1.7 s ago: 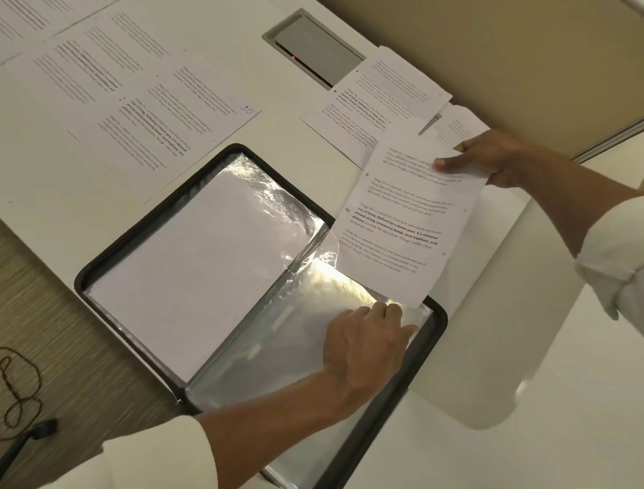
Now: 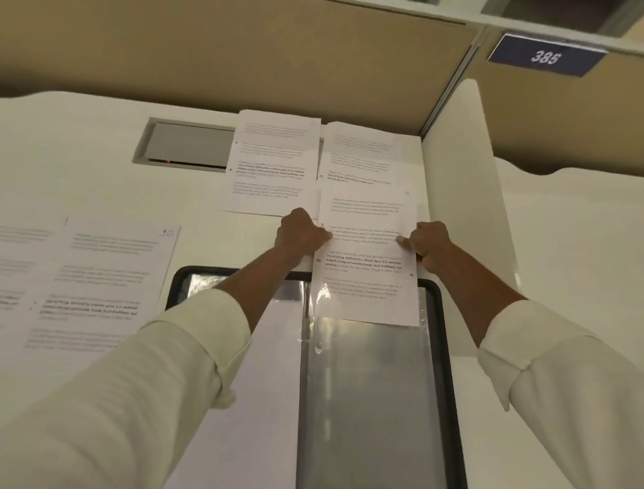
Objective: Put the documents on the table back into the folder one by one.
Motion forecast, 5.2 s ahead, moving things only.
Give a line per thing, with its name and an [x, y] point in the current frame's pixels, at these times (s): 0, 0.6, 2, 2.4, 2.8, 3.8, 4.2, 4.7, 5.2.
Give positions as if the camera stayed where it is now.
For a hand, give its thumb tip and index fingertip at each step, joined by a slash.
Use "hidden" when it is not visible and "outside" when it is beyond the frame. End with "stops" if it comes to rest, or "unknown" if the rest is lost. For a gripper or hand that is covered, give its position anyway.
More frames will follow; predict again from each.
printed sheet numbered 4: [366, 250] [361, 278] [362, 291] [365, 298] [365, 317] [365, 347] [366, 347] [366, 352] [369, 361]
left hand: [333, 237]/[315, 235] [322, 265]/[309, 253] [322, 277]/[312, 261] [319, 260]/[309, 253] [318, 276]/[309, 264] [330, 332]/[310, 285] [330, 372]/[301, 314] [318, 398]/[292, 337] [312, 397]/[288, 344]
right hand: [401, 242]/[408, 237] [398, 246]/[406, 240] [400, 248]/[409, 243] [402, 256]/[410, 247] [388, 234]/[395, 219] [354, 282]/[363, 263] [330, 285]/[338, 265] [335, 285]/[337, 266] [322, 282]/[332, 276]

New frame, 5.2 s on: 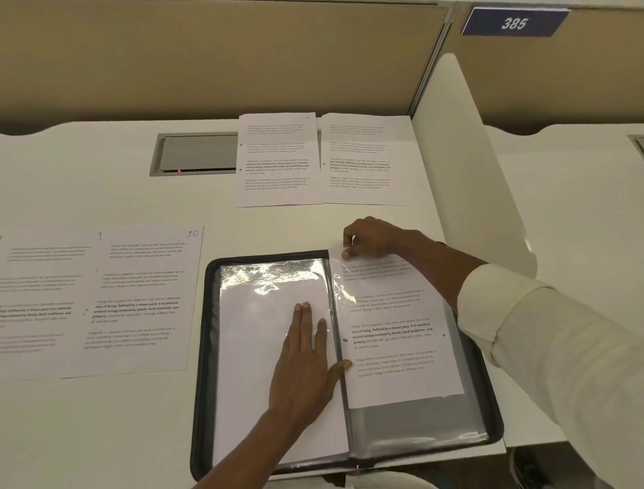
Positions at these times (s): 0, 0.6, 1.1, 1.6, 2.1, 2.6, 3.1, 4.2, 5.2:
printed sheet numbered 4: [394, 321] [401, 342] [403, 352] [403, 354] [404, 357] [403, 358] [394, 364] [277, 368] [283, 333]
clear plastic folder sleeve: [404, 351] [404, 351] [404, 351] [404, 351] [404, 351] [404, 351] [391, 357] [277, 361] [282, 324]
left hand: [350, 355]/[319, 315] [347, 355]/[319, 313] [345, 356]/[319, 313] [344, 354]/[318, 313] [343, 355]/[318, 315] [342, 353]/[317, 315] [391, 363]/[374, 366] [243, 387]/[218, 393] [245, 174]/[228, 181]
right hand: [341, 256]/[349, 250] [347, 268]/[345, 252] [347, 277]/[341, 252] [359, 283]/[351, 255] [386, 280]/[391, 261] [405, 286]/[429, 244] [411, 384]/[404, 352] [295, 379]/[292, 359] [304, 164]/[308, 161]

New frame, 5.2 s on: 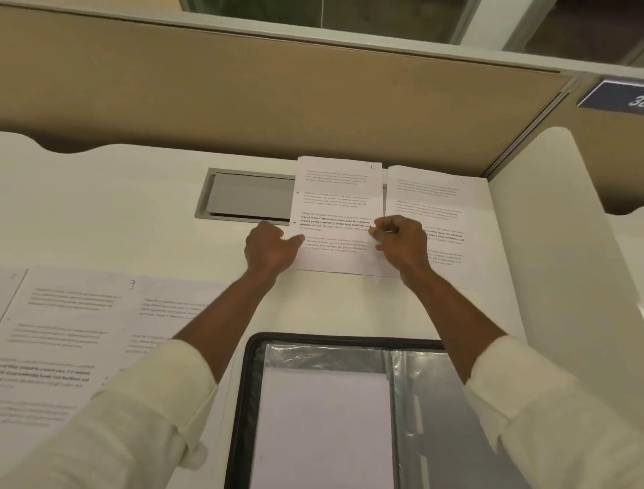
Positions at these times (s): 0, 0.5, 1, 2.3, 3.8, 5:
printed sheet numbered 5: [337, 214] [334, 217] [320, 221] [401, 485] [463, 274] [479, 240]
clear plastic folder sleeve: [448, 429] [448, 429] [448, 429] [448, 429] [448, 429] [437, 464]
left hand: [303, 235]/[282, 237] [314, 215]/[296, 219] [305, 241]/[300, 228] [378, 455]/[379, 429] [555, 448]/[487, 404] [493, 436]/[476, 419]
right hand: [371, 231]/[376, 227] [368, 218]/[378, 211] [367, 228]/[373, 221] [473, 434]/[491, 394] [517, 250]/[519, 234] [538, 204]/[520, 192]

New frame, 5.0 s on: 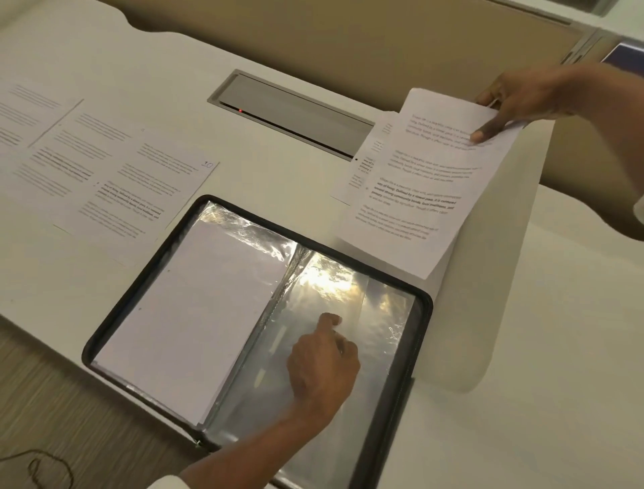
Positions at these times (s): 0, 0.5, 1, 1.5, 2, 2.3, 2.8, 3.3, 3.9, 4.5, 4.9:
printed sheet numbered 5: [425, 181] [428, 195] [413, 195] [367, 205] [368, 219] [363, 220] [366, 222] [368, 222] [363, 212] [362, 206] [363, 222]
clear plastic folder sleeve: [310, 363] [309, 363] [311, 366] [313, 374] [310, 373] [328, 373] [324, 369] stops
left hand: [344, 332]/[339, 317] [352, 324]/[347, 337] [357, 339]/[351, 343] [387, 337]/[354, 346] [375, 351]/[342, 319] [358, 309]/[337, 304] [321, 201]/[303, 204] [337, 215]/[323, 207] [327, 214]/[323, 201] [325, 216]/[321, 204] [325, 227]/[325, 215]
right hand: [473, 141]/[467, 131] [470, 151]/[462, 144] [449, 150]/[440, 145] [382, 163]/[383, 155] [387, 174]/[396, 163] [384, 183]/[399, 178] [400, 211]/[407, 211] [406, 210]/[411, 208] [407, 256]/[414, 243] [404, 274]/[407, 262] [403, 283]/[408, 276]

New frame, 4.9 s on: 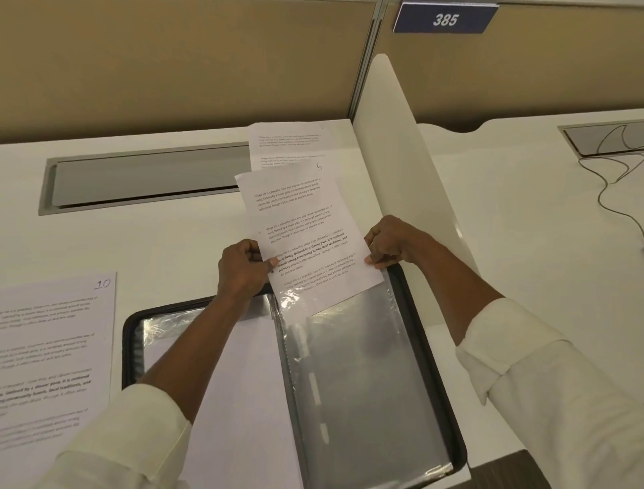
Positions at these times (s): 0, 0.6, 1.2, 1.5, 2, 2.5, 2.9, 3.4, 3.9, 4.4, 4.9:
printed sheet numbered 5: [306, 237] [327, 269] [333, 301] [342, 314] [341, 329] [345, 348] [347, 353] [354, 368] [361, 380] [362, 383] [363, 385]
left hand: [277, 263]/[269, 253] [293, 245]/[275, 241] [284, 248]/[265, 249] [286, 268]/[271, 257] [291, 285]/[271, 262] [281, 310]/[268, 289] [279, 315]/[268, 294] [260, 316]/[264, 294] stops
right hand: [369, 264]/[368, 255] [363, 250]/[368, 236] [354, 246]/[362, 230] [349, 244]/[362, 221] [318, 249]/[309, 246] [319, 275]/[312, 271] [301, 295]/[305, 275] [302, 300]/[296, 275] [308, 314]/[295, 277] [330, 316]/[316, 279] [349, 318]/[366, 298]

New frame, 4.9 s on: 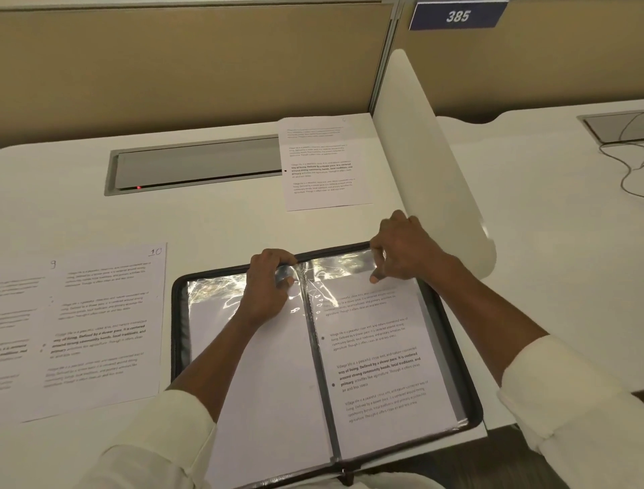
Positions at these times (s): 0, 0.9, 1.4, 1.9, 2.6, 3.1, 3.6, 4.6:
printed sheet numbered 5: [383, 365] [344, 359] [255, 362] [253, 382] [276, 341] stops
printed sheet numbered 6: [323, 162] [323, 162] [323, 162] [323, 162] [323, 162] [323, 162] [318, 163] [303, 204]
clear plastic folder sleeve: [382, 353] [348, 352] [257, 357] [252, 374] [276, 332] stops
left hand: [288, 282]/[294, 266] [346, 346]/[343, 350] [265, 385]/[267, 392] [212, 401]/[203, 416] [254, 279]/[235, 291] [297, 187]/[280, 199] [311, 178]/[294, 185] [301, 229]/[293, 219]
right hand: [369, 282]/[385, 264] [380, 403]/[369, 357] [322, 463]/[283, 396] [298, 451]/[289, 410] [323, 285]/[325, 281] [339, 192]/[368, 187] [335, 192]/[365, 186] [339, 219]/[354, 221]

